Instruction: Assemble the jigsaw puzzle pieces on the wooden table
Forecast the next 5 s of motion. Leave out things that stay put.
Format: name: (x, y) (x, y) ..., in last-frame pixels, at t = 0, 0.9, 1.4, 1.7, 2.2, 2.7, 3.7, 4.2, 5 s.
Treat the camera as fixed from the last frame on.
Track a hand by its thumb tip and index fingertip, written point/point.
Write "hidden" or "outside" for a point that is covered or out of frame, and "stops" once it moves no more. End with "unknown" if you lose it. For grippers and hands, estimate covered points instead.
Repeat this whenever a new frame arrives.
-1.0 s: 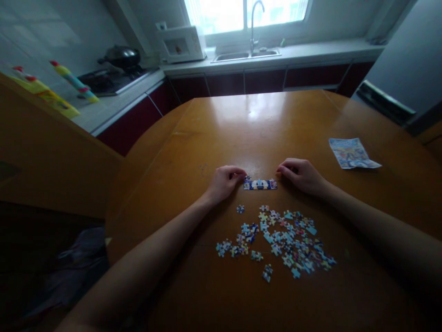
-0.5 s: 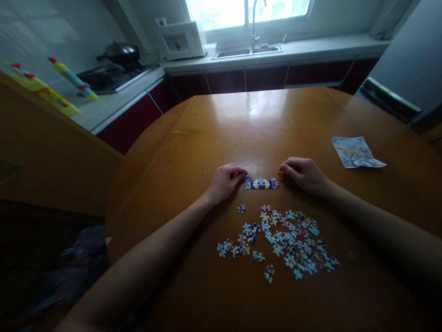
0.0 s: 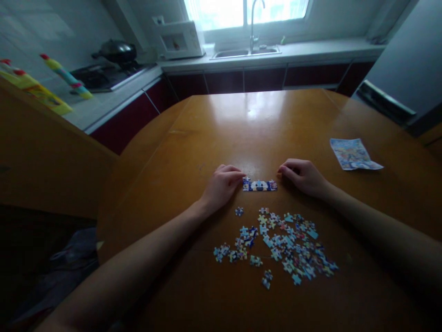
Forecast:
left hand: (243, 179)/(247, 179) (242, 186)/(249, 181) (247, 191)/(252, 184) (246, 190)/(252, 184) (238, 179)/(245, 173) (241, 183)/(248, 179) (241, 184)/(252, 181) (235, 178)/(246, 178) (236, 179)/(245, 181)
right hand: (280, 169)/(281, 177) (280, 169)/(281, 176) (280, 169)/(281, 176) (280, 169)/(280, 177) (279, 169)/(280, 176) (280, 169)/(280, 176) (281, 170)/(281, 176) (281, 169)/(280, 175) (254, 234)/(248, 231)

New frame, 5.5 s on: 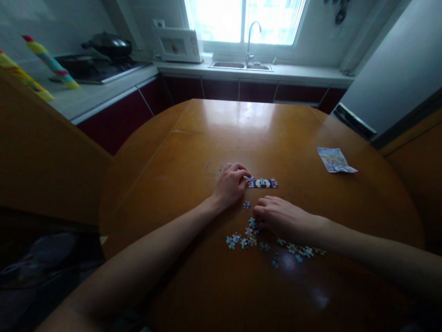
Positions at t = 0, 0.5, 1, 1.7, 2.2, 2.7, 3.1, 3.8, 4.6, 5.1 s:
dark blue and white jigsaw piece: (258, 221) (262, 181) (259, 181) (260, 169) (255, 176) stops
left hand: (246, 177)/(251, 180) (254, 178)/(256, 176) (258, 182)/(257, 179) (244, 179)/(252, 179) (245, 181)/(255, 181) (245, 182)/(255, 181) (245, 181)/(255, 181) (246, 181)/(257, 179) (241, 179)/(250, 181) (241, 178)/(250, 179)
right hand: (263, 224)/(262, 226) (262, 182)/(264, 183) (262, 182)/(261, 180) (263, 173)/(259, 175) (259, 177)/(256, 181) (259, 178)/(254, 182) (260, 178)/(253, 182) (267, 170)/(261, 173) (263, 173)/(255, 175) (263, 171)/(257, 172)

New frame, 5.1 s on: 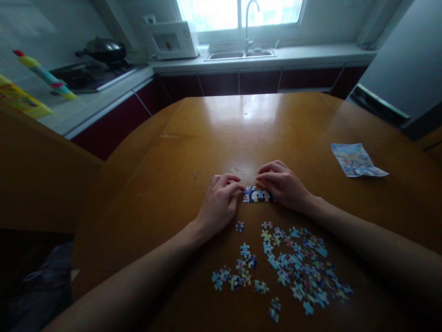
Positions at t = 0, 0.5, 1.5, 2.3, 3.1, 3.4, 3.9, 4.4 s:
left hand: (235, 191)/(246, 192) (247, 199)/(255, 193) (250, 200)/(256, 195) (241, 193)/(250, 185) (241, 194)/(251, 187) (243, 195)/(252, 188) (254, 220)/(257, 220) (251, 256)/(250, 257)
right hand: (261, 182)/(254, 183) (263, 180)/(257, 184) (267, 178)/(261, 183) (268, 177)/(262, 184) (262, 184)/(256, 188) (266, 178)/(260, 184) (273, 173)/(265, 178) (277, 170)/(268, 172)

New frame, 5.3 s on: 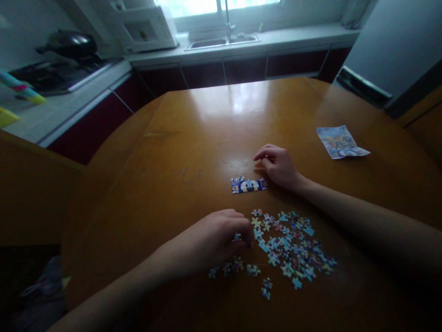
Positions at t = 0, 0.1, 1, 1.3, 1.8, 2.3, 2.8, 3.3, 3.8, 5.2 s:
navy patterned jigsaw piece: (248, 243) (246, 218) (237, 186) (239, 184) (240, 184) (247, 178) (254, 176) stops
left hand: (245, 241)/(247, 250) (243, 216)/(246, 222) (238, 189)/(233, 179) (240, 191)/(236, 184) (237, 192)/(237, 187) (236, 188)/(241, 182) (240, 197)/(250, 187) (240, 198)/(251, 189) (239, 198)/(250, 189) (236, 193)/(244, 178)
right hand: (263, 160)/(256, 163) (263, 160)/(255, 164) (244, 194)/(242, 198) (245, 193)/(244, 196) (246, 192)/(245, 196) (252, 182)/(252, 186) (258, 179)/(259, 180) (257, 180)/(259, 183) (257, 179)/(261, 185) (258, 175)/(259, 182)

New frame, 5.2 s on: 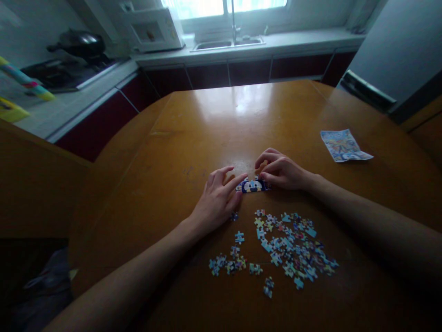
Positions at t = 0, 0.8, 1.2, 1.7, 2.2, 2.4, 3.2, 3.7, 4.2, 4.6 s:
left hand: (239, 193)/(247, 178) (234, 188)/(241, 175) (229, 185)/(236, 174) (227, 184)/(235, 176) (227, 183)/(233, 177) (227, 183)/(233, 176) (229, 182)/(234, 176) (229, 181)/(234, 176) (228, 182)/(232, 175) (226, 181)/(230, 175)
right hand: (261, 176)/(263, 183) (269, 156)/(264, 164) (276, 148)/(271, 157) (292, 138)/(285, 143) (322, 151)/(312, 157) (330, 155)/(316, 163) (332, 149)/(313, 160) (332, 151)/(315, 161) (328, 154)/(313, 164) (327, 153)/(312, 163)

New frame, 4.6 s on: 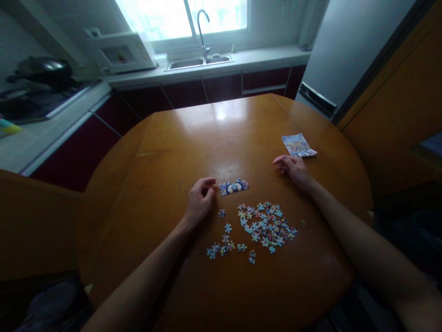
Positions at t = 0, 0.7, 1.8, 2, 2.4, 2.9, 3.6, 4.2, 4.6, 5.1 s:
left hand: (212, 187)/(215, 181) (213, 187)/(216, 183) (224, 196)/(226, 195) (224, 197)/(226, 197) (216, 188)/(218, 190) (215, 190)/(218, 192) (214, 190)/(219, 191) (215, 191)/(219, 191) (219, 193)/(224, 194) (232, 217)/(234, 220)
right hand: (281, 155)/(275, 163) (279, 161)/(275, 167) (274, 166)/(272, 172) stops

